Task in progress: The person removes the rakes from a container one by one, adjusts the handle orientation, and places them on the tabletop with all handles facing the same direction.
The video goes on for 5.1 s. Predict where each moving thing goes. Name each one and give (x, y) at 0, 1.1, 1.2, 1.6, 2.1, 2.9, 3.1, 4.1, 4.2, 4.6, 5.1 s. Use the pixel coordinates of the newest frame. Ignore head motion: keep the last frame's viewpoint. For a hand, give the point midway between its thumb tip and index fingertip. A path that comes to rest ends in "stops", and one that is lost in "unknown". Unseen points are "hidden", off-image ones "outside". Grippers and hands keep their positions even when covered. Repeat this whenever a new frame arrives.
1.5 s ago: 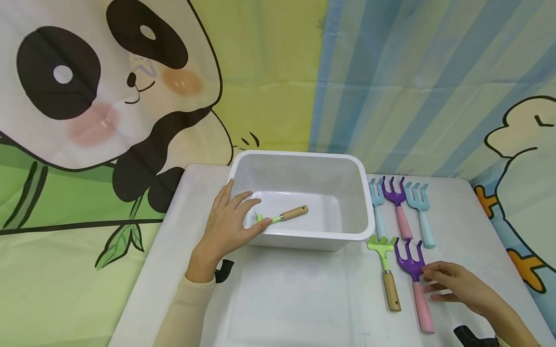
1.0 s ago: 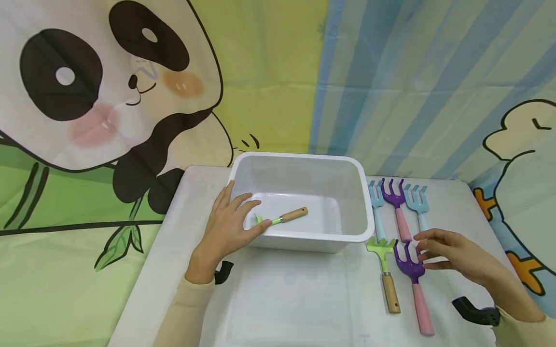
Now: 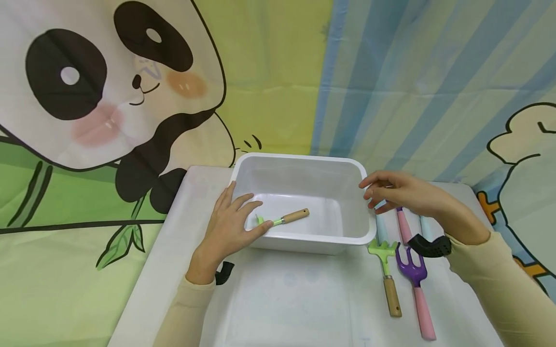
green rake with wooden handle: (283, 220) (283, 220) (283, 220) (283, 220) (283, 220) (283, 219) (282, 219) (289, 221) (289, 222) (290, 217) (292, 211)
right hand: (364, 191) (286, 184) (285, 186) (280, 192) (284, 201) (290, 218) (287, 218) (293, 225) (294, 225) (294, 221) (297, 215)

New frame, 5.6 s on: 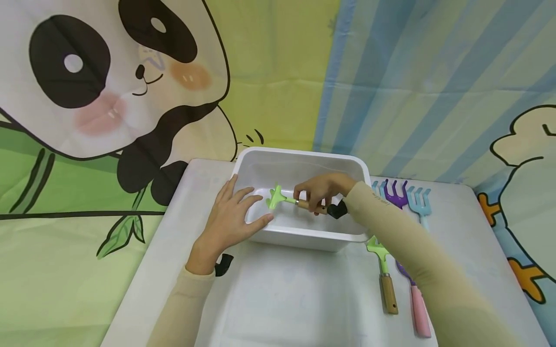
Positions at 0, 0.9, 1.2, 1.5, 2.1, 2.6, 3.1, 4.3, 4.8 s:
green rake with wooden handle: (297, 202) (304, 194) (307, 193) (318, 190) (344, 191) (378, 202) (407, 224) (452, 277) (448, 285)
right hand: (301, 208) (306, 201) (308, 199) (320, 197) (347, 200) (379, 211) (409, 232) (450, 288) (448, 297)

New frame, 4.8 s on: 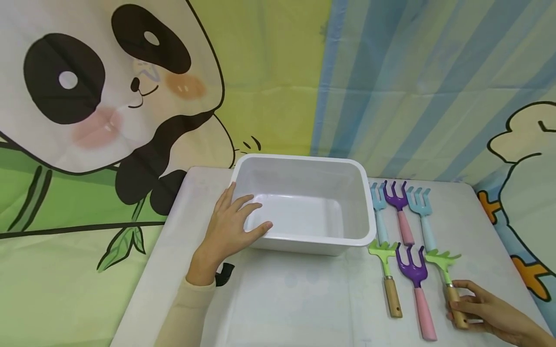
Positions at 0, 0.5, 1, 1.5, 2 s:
right hand: (451, 298) (450, 297) (451, 295) (456, 290) (442, 275)

